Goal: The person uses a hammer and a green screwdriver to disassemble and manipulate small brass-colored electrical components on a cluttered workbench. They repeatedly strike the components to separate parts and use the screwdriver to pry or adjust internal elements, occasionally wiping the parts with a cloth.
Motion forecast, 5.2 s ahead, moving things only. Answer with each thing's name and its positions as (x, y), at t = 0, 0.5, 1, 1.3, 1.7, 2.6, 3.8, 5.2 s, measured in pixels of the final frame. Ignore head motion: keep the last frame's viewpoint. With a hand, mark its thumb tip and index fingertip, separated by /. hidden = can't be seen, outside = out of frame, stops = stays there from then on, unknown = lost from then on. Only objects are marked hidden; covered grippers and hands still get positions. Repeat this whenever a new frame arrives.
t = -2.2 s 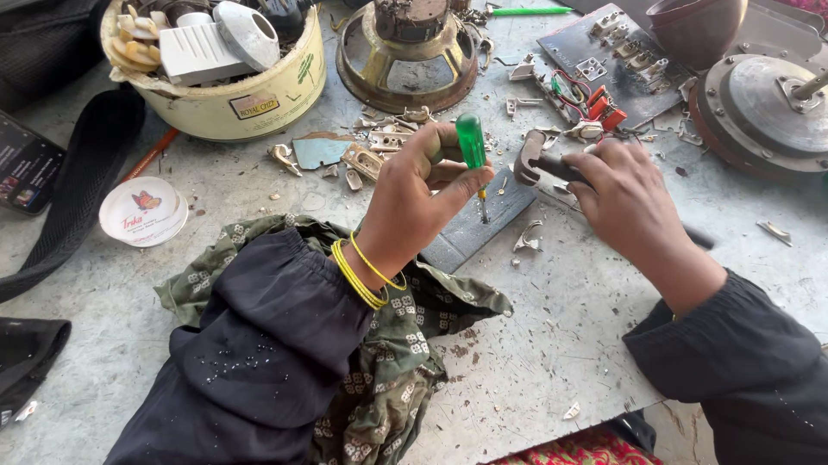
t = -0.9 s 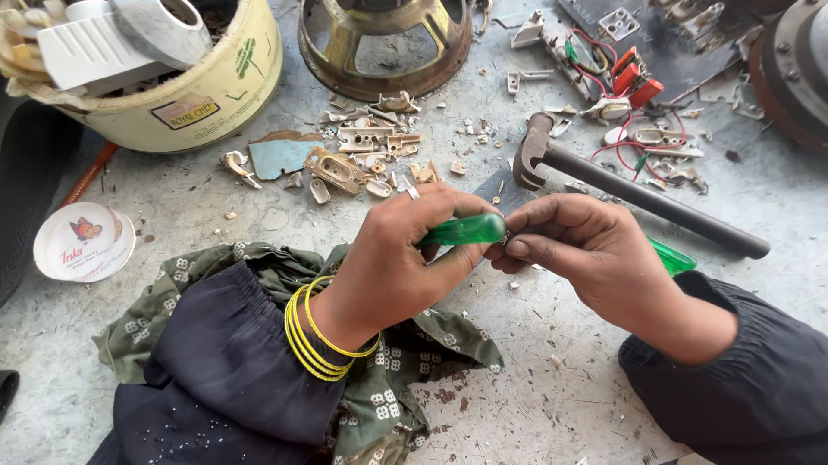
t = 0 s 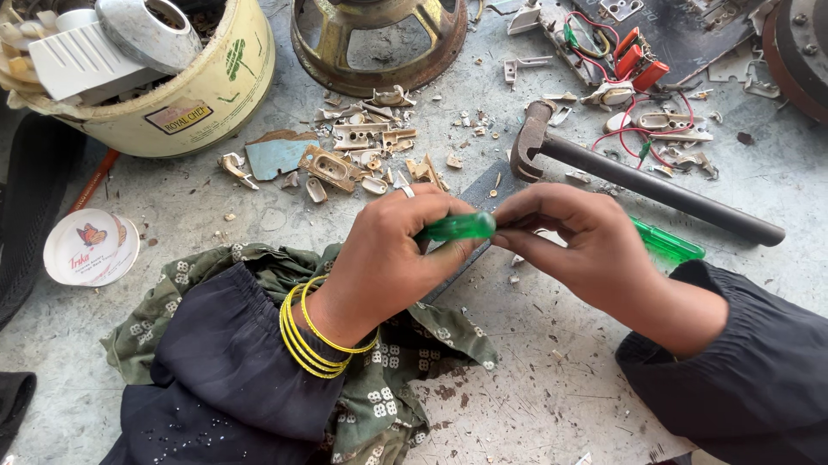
green screwdriver with yellow collar: (449, 229) (398, 153) (407, 168) (412, 171) (415, 173) (431, 196) hidden (463, 193)
small brass electrical component: (495, 234) (478, 231) (472, 236) (470, 239) (472, 242) (477, 229) (513, 223) (521, 235)
left hand: (475, 242)/(474, 221) (415, 174)/(401, 128) (431, 187)/(402, 151) (436, 191)/(409, 151) (442, 194)/(411, 149) (459, 212)/(442, 176) (491, 238)/(494, 220) (501, 257)/(504, 227)
right hand: (501, 242)/(494, 218) (485, 249)/(476, 222) (488, 244)/(479, 231) (486, 244)/(480, 232) (486, 250)/(478, 234) (498, 233)/(489, 219) (520, 238)/(521, 217) (528, 248)/(530, 223)

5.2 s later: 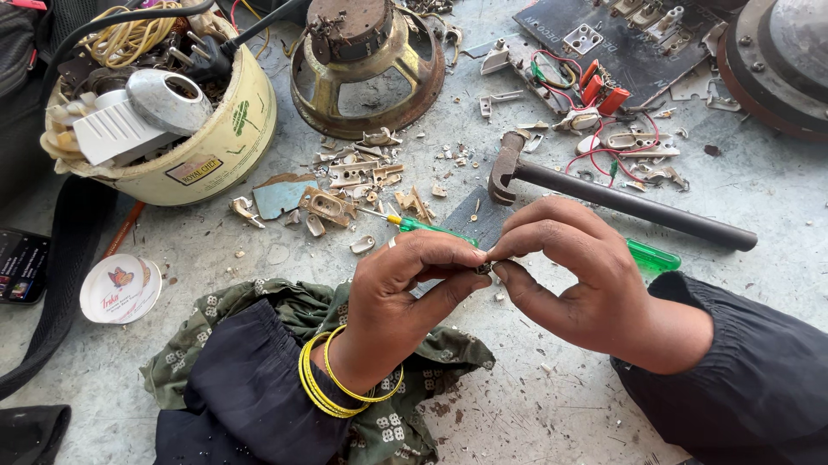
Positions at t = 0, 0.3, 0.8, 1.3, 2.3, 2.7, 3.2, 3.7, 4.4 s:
green screwdriver with yellow collar: (424, 230) (424, 230) (424, 230) (424, 230) (523, 206) (516, 208) (523, 199) (530, 190) (514, 219)
small brass electrical component: (485, 267) (481, 267) (488, 277) (458, 235) (445, 256) (444, 254) (444, 252) (444, 245) (442, 260)
left hand: (478, 285)/(476, 257) (479, 284)/(477, 254) (482, 295)/(471, 277) (452, 251)/(452, 232) (435, 262)/(436, 249) (440, 263)/(435, 251) (440, 263)/(432, 253) (446, 266)/(435, 250) (433, 263)/(429, 254)
right hand: (503, 274)/(500, 251) (506, 268)/(498, 253) (497, 288)/(499, 263) (480, 261)/(470, 229) (581, 177)/(578, 149) (578, 184)/(573, 156) (584, 174)/(572, 142) (561, 181)/(580, 136) (539, 214)/(560, 158)

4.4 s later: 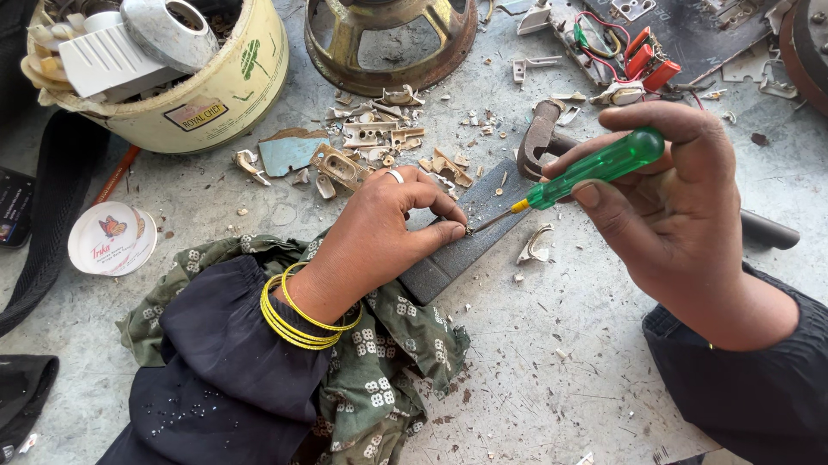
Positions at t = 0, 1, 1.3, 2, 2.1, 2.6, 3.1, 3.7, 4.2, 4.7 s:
green screwdriver with yellow collar: (573, 181) (568, 213) (559, 226) (554, 228) (551, 226) (528, 201) (494, 177) (424, 144) (456, 169) (447, 167)
claw hammer with dark handle: (651, 182) (651, 182) (651, 182) (651, 182) (651, 182) (651, 182) (677, 175) (641, 184) stops
small brass electrical component: (468, 231) (471, 231) (470, 233) hidden hidden hidden hidden (459, 232) (523, 209) (520, 247)
left hand: (459, 233)/(455, 223) (465, 234)/(453, 227) (464, 235)/(454, 226) (494, 234)/(522, 196) (498, 241)/(530, 196) (501, 232)/(517, 193) (474, 215)/(484, 174) (440, 185)/(433, 144) (480, 221)/(486, 180) (504, 248)/(519, 226)
right hand: (585, 187)/(618, 124) (566, 225)/(623, 168) (548, 251)/(612, 194) (530, 253)/(569, 198) (529, 251)/(566, 192) (576, 213)/(587, 114) (599, 163)/(587, 126) (485, 237)/(456, 213) (532, 224)/(528, 202) (529, 259)/(531, 232)

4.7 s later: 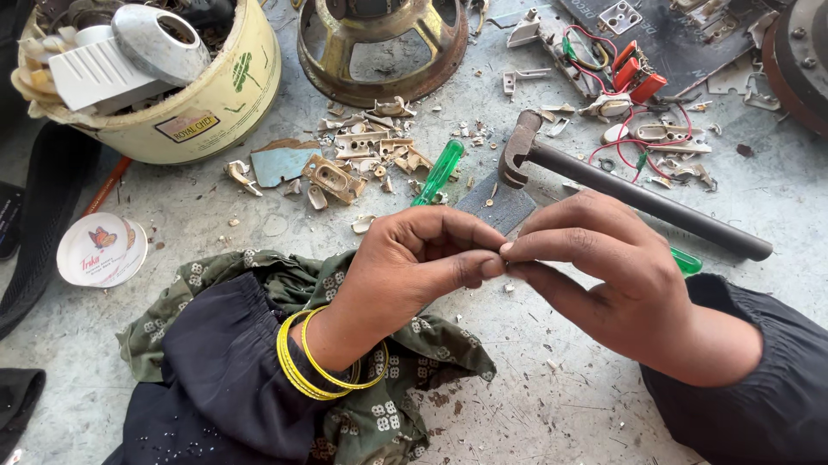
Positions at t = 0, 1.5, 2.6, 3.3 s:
green screwdriver with yellow collar: (432, 182) (432, 182) (435, 174) (440, 200)
small brass electrical component: (505, 262) (497, 255) (482, 236) (477, 235)
left hand: (489, 263)/(504, 241) (489, 258)/(500, 245) (440, 185)/(439, 146) (454, 218)/(442, 174)
right hand: (514, 274)/(515, 248) (508, 267)/(507, 240) (486, 243)/(485, 227) (491, 248)/(479, 223)

